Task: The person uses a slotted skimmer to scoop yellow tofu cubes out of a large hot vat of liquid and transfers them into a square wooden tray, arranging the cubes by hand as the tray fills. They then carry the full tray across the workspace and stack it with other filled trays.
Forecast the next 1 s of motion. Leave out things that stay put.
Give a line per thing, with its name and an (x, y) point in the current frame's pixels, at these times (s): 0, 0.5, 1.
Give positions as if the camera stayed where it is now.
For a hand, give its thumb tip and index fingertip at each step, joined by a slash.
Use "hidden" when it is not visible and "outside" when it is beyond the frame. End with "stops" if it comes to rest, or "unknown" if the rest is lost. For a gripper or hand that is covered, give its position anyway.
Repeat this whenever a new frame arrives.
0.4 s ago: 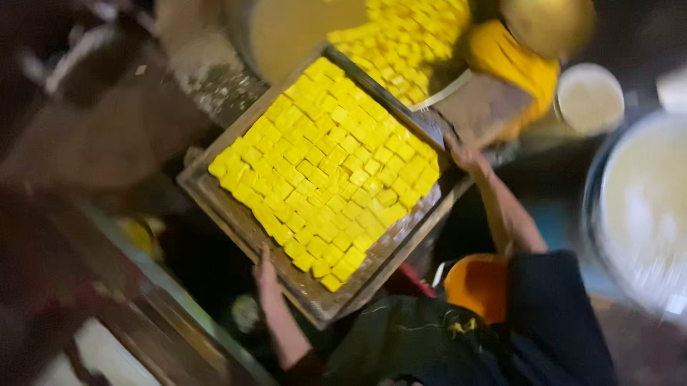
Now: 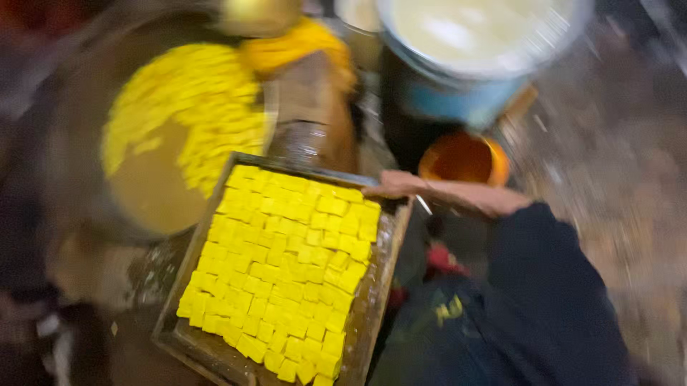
square wooden tray of yellow tofu cubes: (281, 277) (413, 210) outside
left hand: (248, 337)/(254, 340) (313, 227)/(298, 228) (677, 139)/(639, 126)
right hand: (363, 191)/(388, 192) (552, 257)/(554, 261) outside

